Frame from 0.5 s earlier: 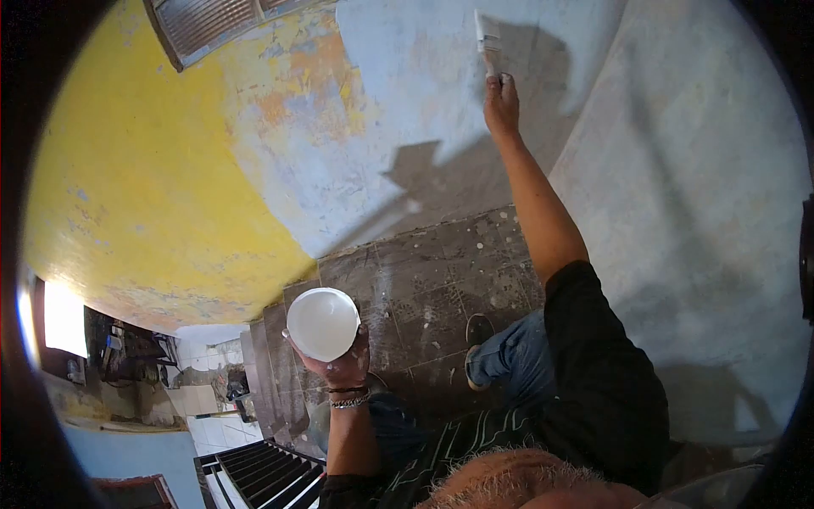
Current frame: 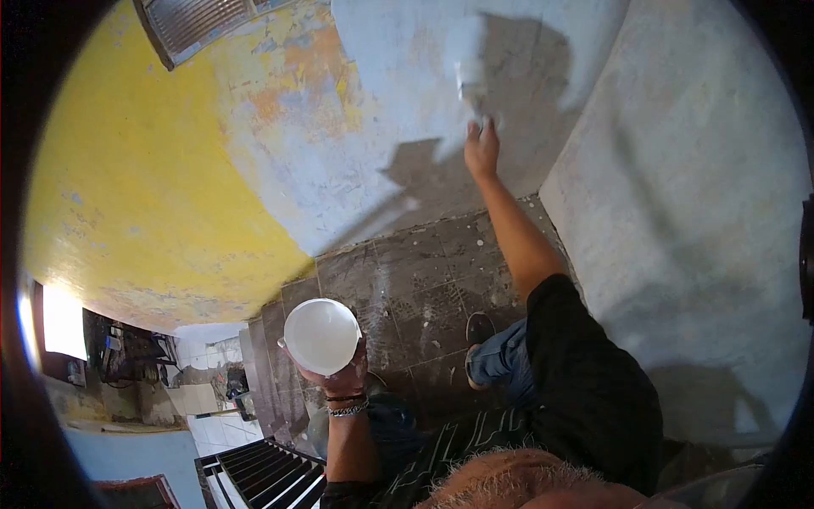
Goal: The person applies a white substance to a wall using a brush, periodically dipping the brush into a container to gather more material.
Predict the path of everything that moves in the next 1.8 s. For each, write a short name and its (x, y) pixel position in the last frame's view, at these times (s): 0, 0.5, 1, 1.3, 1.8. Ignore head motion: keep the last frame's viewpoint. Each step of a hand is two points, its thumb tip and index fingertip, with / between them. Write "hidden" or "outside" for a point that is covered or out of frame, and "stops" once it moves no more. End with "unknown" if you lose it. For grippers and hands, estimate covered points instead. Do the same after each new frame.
white paint brush: (473, 94) (473, 159) (443, 41) (439, 121) (431, 130)
left hand: (346, 341)/(289, 327) (342, 339)/(292, 324) (327, 339)/(298, 319) (293, 355)/(303, 316) (286, 350)/(315, 315)
right hand: (471, 121)/(480, 113) (477, 173)/(484, 169) (447, 77)/(454, 73) (442, 141)/(450, 130) (435, 155)/(444, 148)

